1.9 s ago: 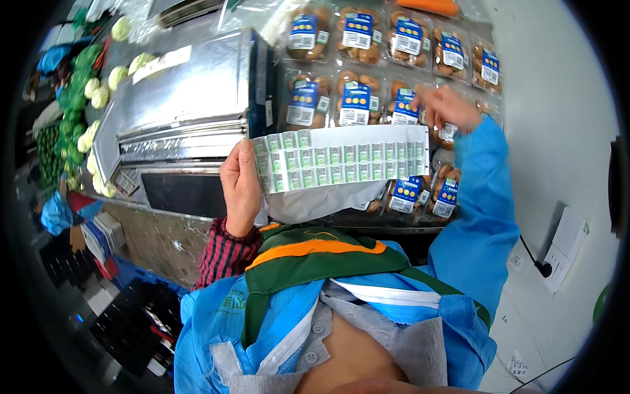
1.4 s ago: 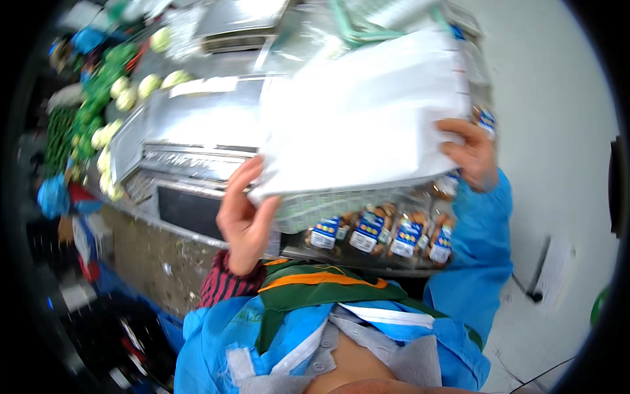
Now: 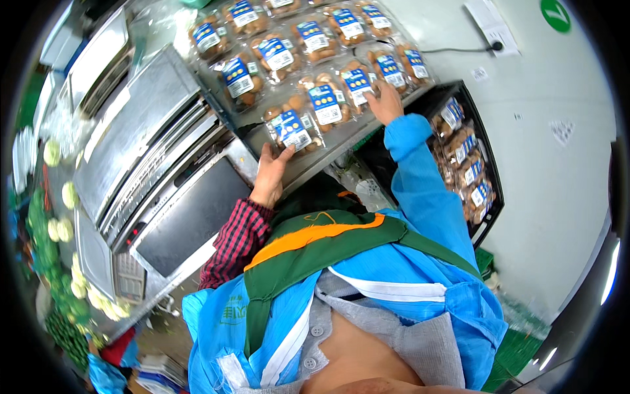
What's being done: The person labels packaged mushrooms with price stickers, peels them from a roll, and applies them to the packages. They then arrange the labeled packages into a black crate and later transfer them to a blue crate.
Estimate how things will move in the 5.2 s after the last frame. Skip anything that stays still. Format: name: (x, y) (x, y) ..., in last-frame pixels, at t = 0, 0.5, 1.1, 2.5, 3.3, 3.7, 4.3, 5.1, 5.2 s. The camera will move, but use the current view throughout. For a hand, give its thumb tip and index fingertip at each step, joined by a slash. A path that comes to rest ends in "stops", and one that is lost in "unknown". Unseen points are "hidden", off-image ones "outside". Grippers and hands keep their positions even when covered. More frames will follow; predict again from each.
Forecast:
labeled mushroom package: (292, 130) (293, 134) (304, 152) (436, 174) (420, 175) (433, 180) stops
labeled mushroom package: (325, 102) (325, 102) (325, 102) (325, 102) (314, 100) (311, 99) (309, 113) (461, 156) (469, 180)
labeled mushroom package: (390, 71) (390, 71) (390, 71) (390, 71) (390, 71) (390, 71) (398, 63) (428, 197) (429, 197)
labeled mushroom package: (414, 64) (411, 61) (410, 53) (412, 145) stops
left hand: (292, 146)/(276, 142) (302, 156)/(296, 150) (307, 181)/(304, 172) (428, 188)/(426, 167) (321, 119)/(289, 111) (316, 113)/(309, 114) (314, 124)/(314, 123) (455, 175)/(454, 170) (463, 195)/(461, 193)
right hand: (364, 94)/(375, 82) (408, 62)/(421, 65) (408, 49)/(415, 55) (455, 187)/(443, 175) (428, 190)/(423, 197) (429, 96)/(423, 94) (415, 60)/(415, 61) (433, 203)/(428, 201) (436, 203)/(431, 202)

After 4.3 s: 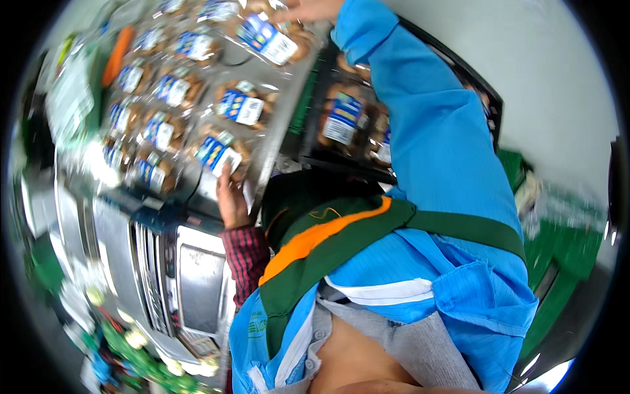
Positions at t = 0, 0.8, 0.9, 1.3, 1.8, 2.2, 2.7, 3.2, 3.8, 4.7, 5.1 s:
black plastic crate: (379, 113) (379, 113) (379, 113) (379, 113) (379, 113) (379, 113) (379, 113) (379, 113) (379, 113) (379, 113) (394, 111)
labeled mushroom package: (220, 155) (400, 102) (433, 120) (442, 151) (434, 155) (450, 163) stops
labeled mushroom package: (243, 104) (243, 104) (243, 104) (243, 104) (243, 104) (243, 104) (251, 101) (235, 98) (457, 160) (414, 150) (395, 146)
labeled mushroom package: (268, 37) (407, 146) (408, 146) (416, 147) (426, 149) stops
left hand: (227, 167)/(230, 161) (394, 140)/(398, 125) (427, 150)/(429, 141) (438, 179)/(428, 158) (433, 178)/(429, 157) (392, 139)/(392, 127) (195, 179)/(190, 174) (195, 126)/(192, 116) (350, 105)/(346, 96) (436, 178)/(450, 147) (299, 67)/(284, 51)
right hand: (277, 22)/(289, 17) (416, 149)/(412, 146) (418, 149)/(414, 146) (467, 151)/(453, 140) (448, 153)/(444, 152) (457, 139)/(462, 127) (250, 103)/(256, 82) (268, 105)/(268, 63) (480, 180)/(485, 171) (468, 176)/(481, 165) (479, 145)/(480, 140)

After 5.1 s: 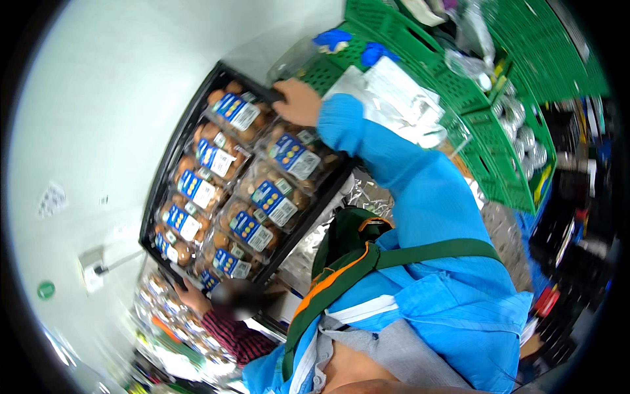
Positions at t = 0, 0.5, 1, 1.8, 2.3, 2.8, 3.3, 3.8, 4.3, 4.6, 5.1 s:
black plastic crate: (241, 182) (274, 173) (386, 301) (512, 344) (540, 319) (557, 293) (570, 263) (573, 232) (577, 226) (582, 226) (574, 233)
left hand: (183, 280)/(174, 281) (201, 226)/(202, 225) (243, 310)/(238, 293) (538, 342)/(536, 341) (572, 284)/(572, 283) (579, 263)/(579, 260) (585, 228)/(584, 225) (589, 200)/(588, 191) (589, 215)/(591, 212) (578, 229)/(581, 220) (568, 220)/(566, 217)
right hand: (275, 108)/(275, 97) (392, 147)/(390, 135) (514, 351)/(519, 332) (509, 377)/(510, 370) (526, 357)/(525, 354) (542, 327)/(541, 326) (559, 295)/(557, 296) (568, 262)/(566, 263) (565, 261)/(563, 259) (565, 260)/(563, 258) (564, 255)/(564, 253)

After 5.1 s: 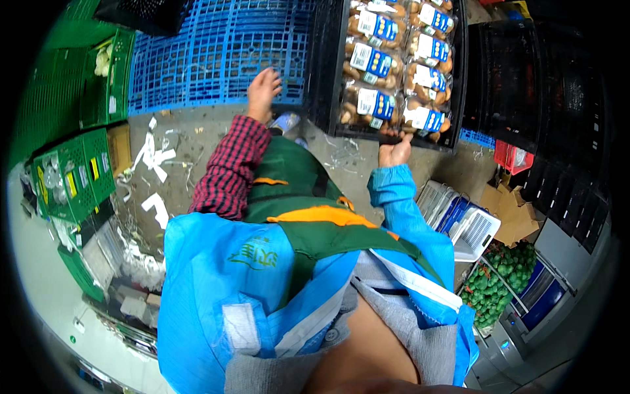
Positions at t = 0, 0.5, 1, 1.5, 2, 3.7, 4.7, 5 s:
black plastic crate: (396, 67) (399, 35) (399, 35) hidden hidden hidden hidden hidden
black perforated crate: (143, 14) (143, 14) (143, 14) outside (123, 19) (95, 275) (82, 251) (83, 248)
left hand: (271, 72)/(272, 69) (210, 166)/(213, 164) (149, 166)/(151, 165) (187, 216)/(196, 216) (219, 205)/(227, 201) (94, 270)/(95, 269) (85, 272)/(86, 268) (114, 304)/(116, 303)
right hand: (412, 134)/(401, 130) (338, 156)/(332, 163) (169, 46)/(175, 47) outside unknown

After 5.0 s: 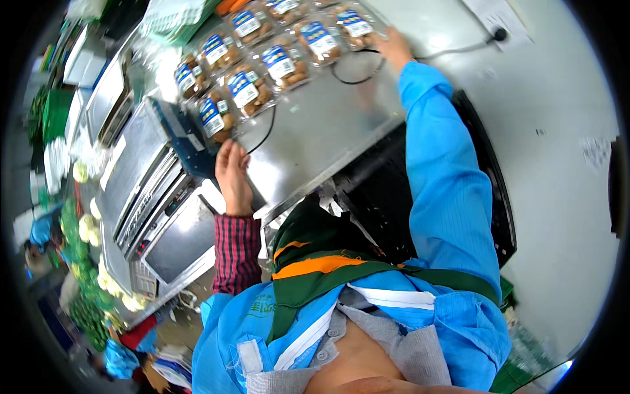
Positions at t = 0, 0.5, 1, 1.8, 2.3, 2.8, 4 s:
labeled mushroom package: (356, 27) (404, 100) (437, 174) (415, 145) stops
labeled mushroom package: (216, 116) (218, 118) (218, 115) (431, 190) (431, 171) hidden (435, 174)
labeled mushroom package: (319, 40) (319, 40) (319, 40) (319, 40) (319, 40) (325, 44) (439, 196)
labeled mushroom package: (247, 91) (247, 91) (247, 91) (247, 91) (247, 91) (251, 94) (351, 125)
left hand: (239, 148)/(239, 142) (211, 120)/(208, 123) (209, 119)/(199, 117) (427, 196)/(422, 178) (359, 169)/(358, 161) (241, 108)/(243, 109) (325, 157)/(327, 140)
right hand: (373, 37)/(389, 31) (388, 23)/(392, 22) (431, 190)/(429, 181) (438, 190)/(433, 183) (439, 172)/(449, 174) (349, 46)/(357, 55) (432, 215)/(434, 209)

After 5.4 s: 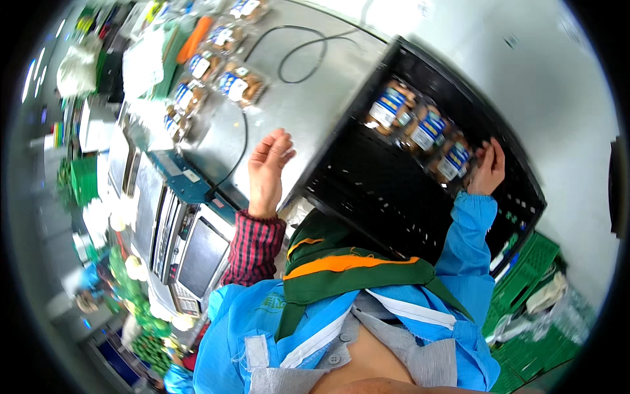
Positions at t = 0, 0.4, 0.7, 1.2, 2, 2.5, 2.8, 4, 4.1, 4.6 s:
labeled mushroom package: (239, 85) (239, 85) (223, 92) (227, 96) (432, 120) (496, 205) (490, 196) (494, 205) (494, 205) hidden
labeled mushroom package: (175, 123) (175, 123) (174, 125) (173, 122) (189, 112) (229, 91) (232, 99) (357, 158) (356, 159) (335, 154)
left hand: (283, 142)/(283, 134) (200, 137)/(207, 138) (180, 127)/(185, 125) (173, 122)/(177, 120) (188, 127)/(194, 124) (225, 118)/(237, 108) (227, 130)/(241, 117) (310, 181)/(303, 157) (295, 167)/(289, 148) (205, 120)/(206, 127)
right hand: (487, 146)/(489, 138) (265, 72)/(278, 64) (245, 86)/(245, 87) (232, 106)/(240, 100) (407, 154)/(427, 132) (495, 227)/(495, 223) (491, 216)/(484, 213) (365, 156)/(362, 156) (363, 159)/(368, 162) (261, 52)/(266, 56)

